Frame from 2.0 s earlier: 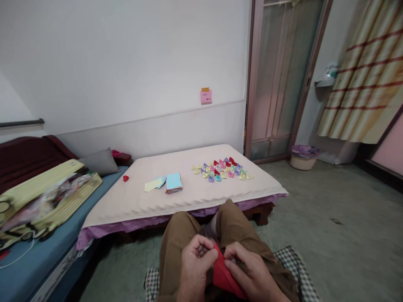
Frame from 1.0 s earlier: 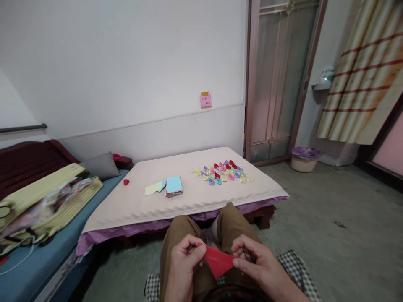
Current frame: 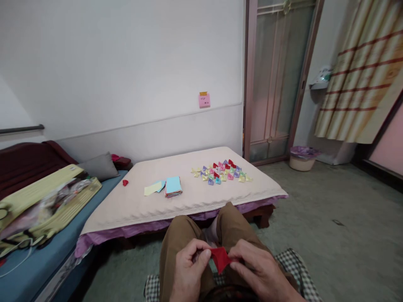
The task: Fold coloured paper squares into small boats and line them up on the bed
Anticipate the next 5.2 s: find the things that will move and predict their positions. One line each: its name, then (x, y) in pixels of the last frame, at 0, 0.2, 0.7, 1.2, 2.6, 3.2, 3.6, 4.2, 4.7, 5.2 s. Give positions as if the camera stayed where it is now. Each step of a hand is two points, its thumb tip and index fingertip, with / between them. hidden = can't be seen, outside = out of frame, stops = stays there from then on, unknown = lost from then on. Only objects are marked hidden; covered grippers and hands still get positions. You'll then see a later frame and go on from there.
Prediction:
red folded paper boat: (220, 258) (221, 258) (220, 259) (218, 261) (223, 252) (226, 250) (226, 249) (216, 246) (221, 254) (221, 258)
left hand: (211, 249)/(213, 254) (218, 258)/(219, 246) (217, 263)/(223, 243) (215, 255)/(212, 239) (219, 261)/(219, 251) (226, 267)/(223, 250) (222, 262)/(226, 249) (216, 247)/(216, 248) (219, 248)/(220, 250) (220, 250)/(220, 252)
right hand: (230, 260)/(229, 267) (230, 258)/(230, 266) (229, 262)/(228, 264) (228, 267)/(227, 263) (232, 253)/(236, 257) (231, 250)/(236, 251) (228, 250)/(236, 251) (225, 247)/(225, 252) (225, 251)/(228, 260) (226, 256)/(221, 258)

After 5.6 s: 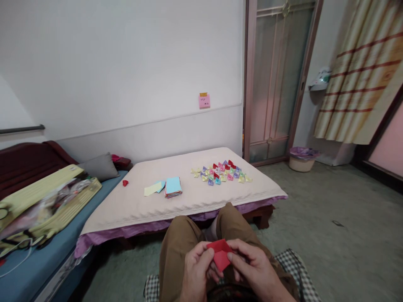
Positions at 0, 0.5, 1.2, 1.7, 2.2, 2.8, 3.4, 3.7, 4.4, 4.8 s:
left hand: (214, 245)/(221, 250) (215, 246)/(219, 257) (215, 246)/(220, 257) (224, 256)/(220, 249) (217, 252)/(220, 255) (222, 256)/(225, 257) (223, 257)/(226, 260) (223, 260)/(229, 263) (219, 248)/(225, 251) (224, 254)/(226, 252)
right hand: (226, 253)/(220, 253) (226, 255)/(218, 251) (227, 263)/(213, 256) (229, 252)/(225, 256) (229, 254)/(228, 265) (233, 254)/(229, 250) (235, 257)/(233, 261) (234, 262)/(231, 263) (230, 259)/(232, 269) (226, 259)/(229, 266)

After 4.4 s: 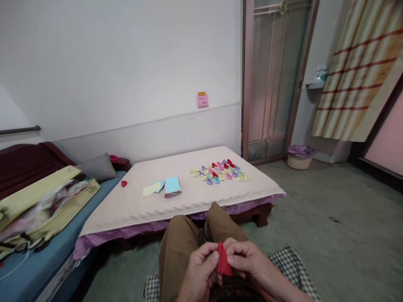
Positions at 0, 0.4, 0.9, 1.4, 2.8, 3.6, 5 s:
red folded paper boat: (223, 261) (223, 260) (223, 255) (221, 247) (223, 252) (222, 253) (223, 243)
left hand: (217, 248)/(224, 250) (223, 254)/(224, 251) (221, 250)/(219, 253) (219, 249)/(215, 237) (219, 255)/(224, 252) (219, 255)/(226, 257) (218, 247)/(223, 253)
right hand: (229, 259)/(231, 268) (225, 259)/(228, 265) (228, 251)/(233, 259) (226, 242)/(226, 244) (228, 247)/(230, 243) (228, 250)/(231, 247) (226, 247)/(223, 232)

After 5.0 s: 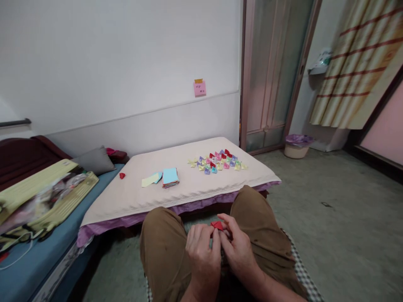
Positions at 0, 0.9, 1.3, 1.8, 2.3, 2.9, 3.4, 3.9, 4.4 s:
red folded paper boat: (218, 226) (217, 229) (214, 227) (216, 227) (222, 240) (218, 234) (217, 238) (218, 240) (215, 234)
left hand: (212, 230)/(217, 235) (213, 233)/(218, 232) (206, 227)/(212, 235) (206, 231)/(216, 229) (214, 239)/(226, 239) (214, 230)/(209, 220) (215, 233)/(211, 222) (216, 236)/(211, 223) (210, 233)/(205, 221)
right hand: (221, 230)/(218, 217) (221, 227)/(214, 223) (219, 235)/(214, 216) (224, 220)/(217, 219) (222, 235)/(215, 227) (218, 232)/(217, 224) (218, 235)/(217, 227) (220, 237)/(217, 228) (220, 228)/(219, 221)

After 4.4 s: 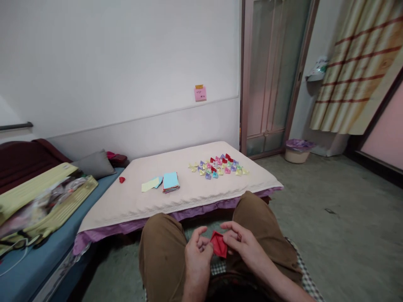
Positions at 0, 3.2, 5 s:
red folded paper boat: (219, 244) (233, 175) (233, 175)
left hand: (213, 242)/(208, 229) (185, 212)/(186, 212) (183, 203)/(185, 204)
right hand: (224, 237)/(222, 229) (185, 217)/(183, 217) unknown

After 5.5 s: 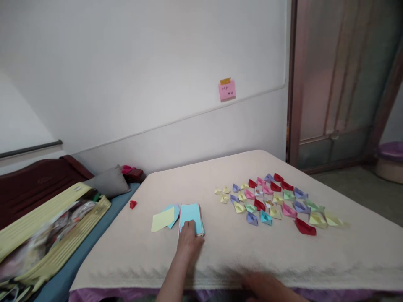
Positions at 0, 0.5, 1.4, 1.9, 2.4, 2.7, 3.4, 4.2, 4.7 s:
light blue paper sheet: (191, 217) (191, 219) (190, 216) (198, 217) (255, 247) (255, 253) (254, 260) (251, 272) (257, 281)
left hand: (199, 237)/(196, 227) (200, 234)/(199, 232) (196, 229)/(198, 231) (206, 228)/(209, 234) (237, 248)/(236, 239) (234, 243)/(237, 246) (229, 247)/(233, 246) (242, 261)/(237, 264) (244, 255)/(241, 260)
right hand: (255, 300)/(244, 294) outside/(245, 300) outside (240, 254)/(234, 258) (257, 241)/(251, 234) (253, 243)/(245, 235) (260, 245)/(257, 246) (255, 247)/(251, 243) (257, 263)/(256, 264)

